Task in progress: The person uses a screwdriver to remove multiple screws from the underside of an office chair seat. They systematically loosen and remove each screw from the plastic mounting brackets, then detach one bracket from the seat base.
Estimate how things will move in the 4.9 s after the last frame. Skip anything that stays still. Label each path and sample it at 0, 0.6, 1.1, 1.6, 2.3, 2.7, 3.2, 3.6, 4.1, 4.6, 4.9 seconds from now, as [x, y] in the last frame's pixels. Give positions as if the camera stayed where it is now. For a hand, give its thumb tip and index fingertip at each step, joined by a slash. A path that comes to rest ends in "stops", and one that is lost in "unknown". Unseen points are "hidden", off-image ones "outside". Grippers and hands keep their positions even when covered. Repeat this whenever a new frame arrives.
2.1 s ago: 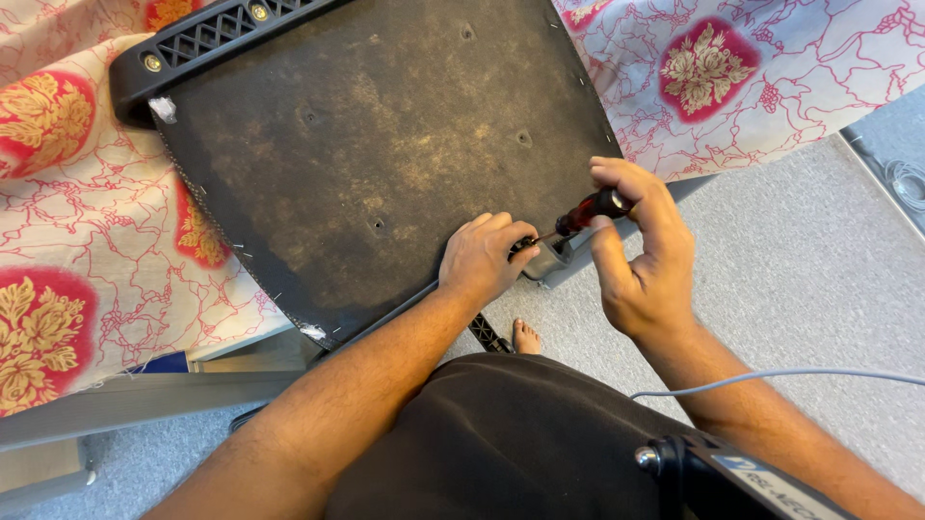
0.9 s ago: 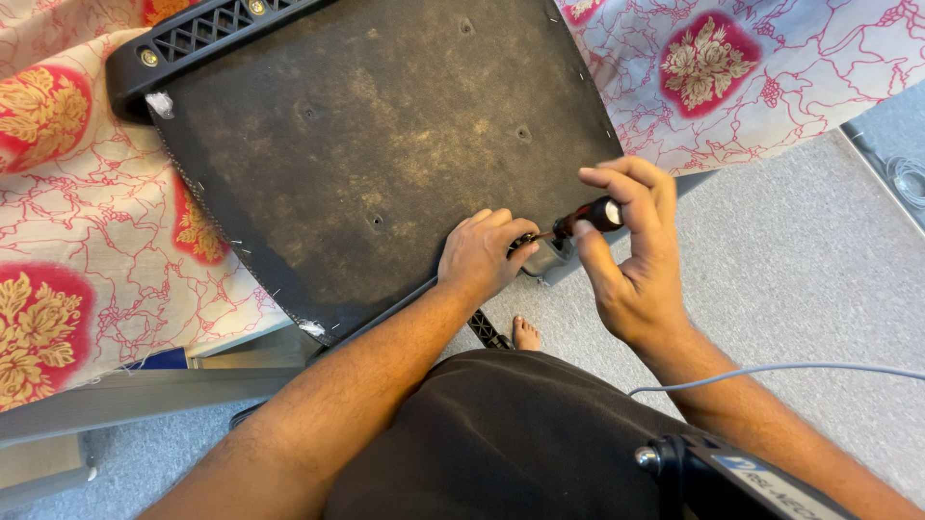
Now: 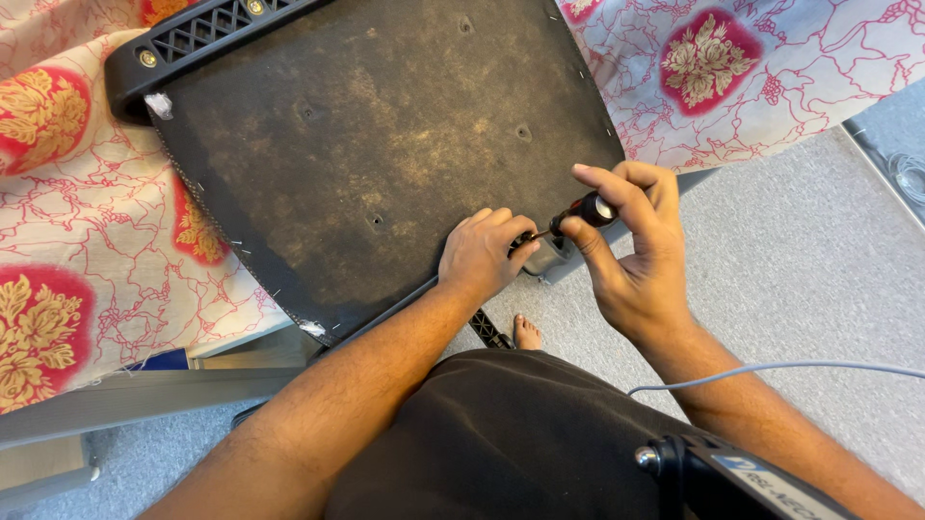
red and black screwdriver: [575, 217] [583, 215] [585, 225] [648, 229] [559, 255] stops
brass screw: [526, 238] [527, 240] [528, 240] [531, 237] [531, 239] [530, 239] [532, 243] [535, 238] [478, 245] [420, 251] hidden
black plastic armrest bracket: [546, 254] [546, 254] [546, 254] [546, 254] [546, 254] [546, 254] [546, 254] [546, 254] [546, 254] [546, 254] [442, 294]
left hand: [538, 247]/[529, 234] [531, 248]/[532, 233] [536, 247]/[524, 238] [537, 246]/[525, 237] [545, 248]/[535, 237] [543, 249]/[533, 236] [542, 250]/[535, 237] [545, 248]/[534, 235] [548, 201]/[534, 209] [424, 225]/[438, 226] [435, 303]/[457, 322]
right hand: [579, 229]/[590, 178] [587, 226]/[599, 178] [601, 231]/[600, 186] [613, 218]/[632, 183] [521, 283]/[548, 236] [520, 283]/[549, 237] [521, 284]/[550, 238] [522, 283]/[552, 238] [522, 283]/[553, 242] [526, 282]/[552, 233] [532, 271]/[551, 233]

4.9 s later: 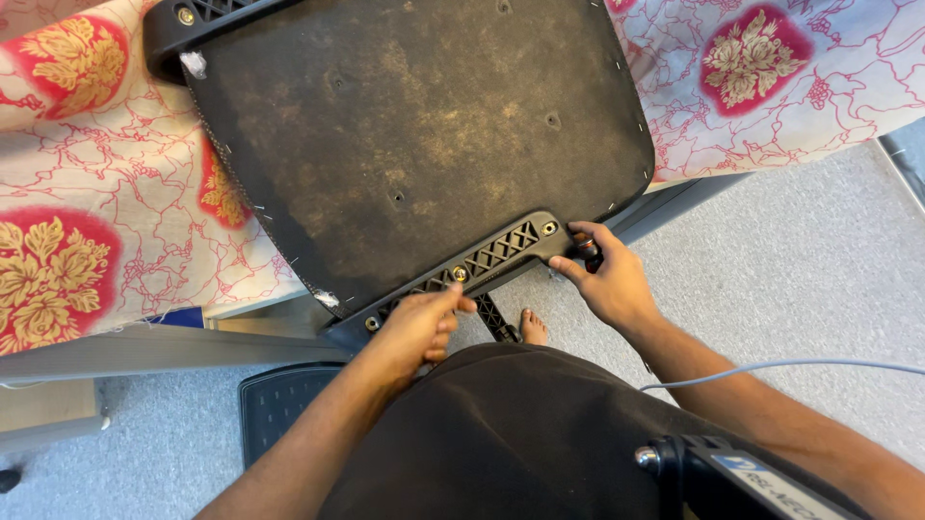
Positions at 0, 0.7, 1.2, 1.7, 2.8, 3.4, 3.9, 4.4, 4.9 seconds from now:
red and black screwdriver: [587, 248] [527, 252] [520, 257] [488, 272] [492, 278] [501, 284] [509, 284] [493, 282] [497, 269]
left hand: [452, 286]/[472, 308] [445, 283]/[445, 311] [453, 286]/[464, 307] [454, 285]/[463, 306] [454, 281]/[465, 301] [453, 281]/[460, 302] [447, 274]/[451, 301] [449, 269]/[460, 301] [448, 272]/[474, 305]
right hand: [551, 264]/[574, 228] [540, 259]/[559, 218] [524, 267]/[540, 229] [494, 294]/[484, 255] [500, 298]/[494, 260] [511, 309]/[497, 258] [514, 298]/[511, 247] [487, 298]/[489, 264] [501, 282]/[498, 242]

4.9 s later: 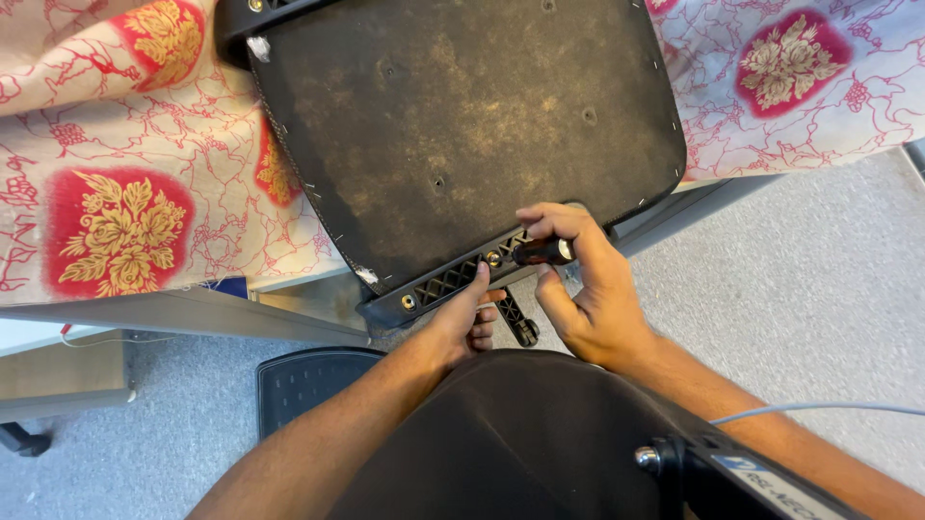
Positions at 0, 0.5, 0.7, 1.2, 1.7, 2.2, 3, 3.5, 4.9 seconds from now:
red and black screwdriver: [535, 253] [551, 267] [555, 261] [552, 254] [560, 250] [566, 253] [615, 242] [611, 254] [621, 252]
brass screw: [493, 259] [511, 270] [512, 269] [510, 265] [514, 265] [493, 259] [493, 267] [498, 267] [505, 267]
black plastic armrest bracket: [477, 269] [474, 272] [476, 270] [473, 269] [476, 269] [508, 272] [517, 264] stops
left hand: [481, 263]/[504, 296] [477, 267]/[501, 300] [477, 268]/[502, 302] [477, 267]/[504, 303] [484, 271]/[503, 305] [500, 272]/[490, 249] [505, 271]/[494, 260] stops
right hand: [538, 266]/[537, 228] [548, 284]/[551, 249] [538, 271]/[561, 236] [541, 267]/[548, 220] [549, 272]/[566, 221] [563, 268]/[569, 215] [583, 259]/[607, 215] [572, 278]/[601, 213] [580, 276]/[609, 217]

